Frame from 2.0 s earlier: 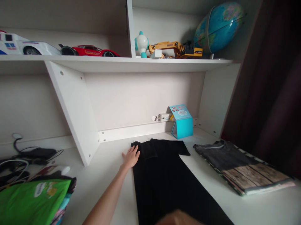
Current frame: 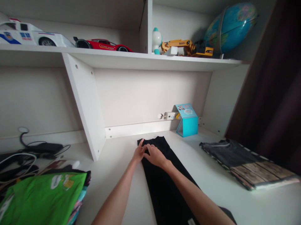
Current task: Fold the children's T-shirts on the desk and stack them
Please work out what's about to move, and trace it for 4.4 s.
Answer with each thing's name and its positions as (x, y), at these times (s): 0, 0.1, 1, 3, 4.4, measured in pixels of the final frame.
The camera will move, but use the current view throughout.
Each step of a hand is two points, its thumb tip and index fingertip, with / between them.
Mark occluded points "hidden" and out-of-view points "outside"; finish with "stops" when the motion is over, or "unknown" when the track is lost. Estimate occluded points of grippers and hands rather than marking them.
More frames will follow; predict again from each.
black T-shirt with white lettering: (169, 184) (168, 186) (169, 184) (186, 209) (176, 141)
right hand: (146, 153)/(147, 148) (151, 159)/(150, 153) (203, 205)/(190, 194) (242, 219)/(225, 218) (203, 155)/(198, 145)

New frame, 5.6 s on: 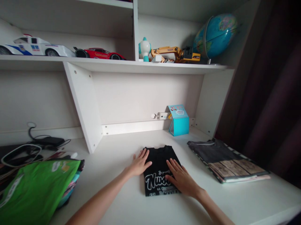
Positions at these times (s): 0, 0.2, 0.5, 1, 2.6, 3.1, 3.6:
black T-shirt with white lettering: (160, 171) (163, 172) (161, 172) (213, 159) (221, 159) stops
green T-shirt with beer mug print: (38, 189) (38, 189) (38, 189) (38, 189) (38, 189) (38, 189) (66, 174)
left hand: (150, 162)/(147, 152) (145, 162)/(143, 158) (151, 164)/(149, 155) (196, 152)/(187, 135) unknown
right hand: (167, 174)/(168, 161) (179, 169)/(179, 164) (178, 166)/(175, 163) (227, 148)/(221, 142) (196, 181)/(194, 175) (190, 184)/(188, 179) (190, 185)/(188, 178)

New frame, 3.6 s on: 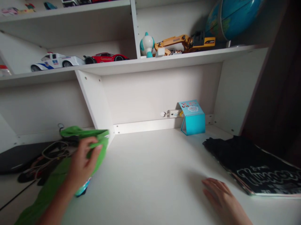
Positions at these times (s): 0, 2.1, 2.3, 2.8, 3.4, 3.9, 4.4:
green T-shirt with beer mug print: (66, 172) (155, 158) (164, 177) (165, 171) (167, 173) (166, 172) (163, 173)
left hand: (114, 143)/(112, 139) (106, 180)/(115, 178) (118, 201)/(126, 198) (142, 152)/(143, 147) (130, 146)/(132, 144) (129, 140)/(129, 137) (141, 142)/(141, 139)
right hand: (205, 191)/(203, 183) (213, 159)/(205, 154) (219, 177)/(212, 174) (177, 146)/(176, 143) (177, 148)/(180, 143) (167, 143)/(173, 138) (161, 141)/(164, 137)

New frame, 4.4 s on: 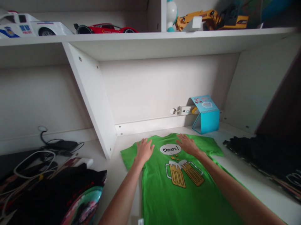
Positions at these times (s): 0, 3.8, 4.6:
green T-shirt with beer mug print: (184, 181) (200, 184) (191, 187)
left hand: (155, 146)/(152, 141) (160, 150)/(157, 144) (160, 149)/(153, 142)
right hand: (176, 142)/(177, 137) outside (165, 142)/(166, 140)

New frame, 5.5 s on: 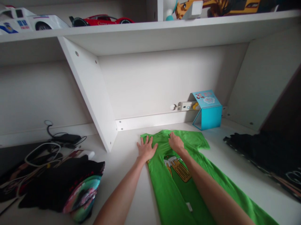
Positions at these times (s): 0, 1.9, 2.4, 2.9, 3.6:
green T-shirt with beer mug print: (186, 181) (191, 183) (189, 183) (191, 182) (190, 187)

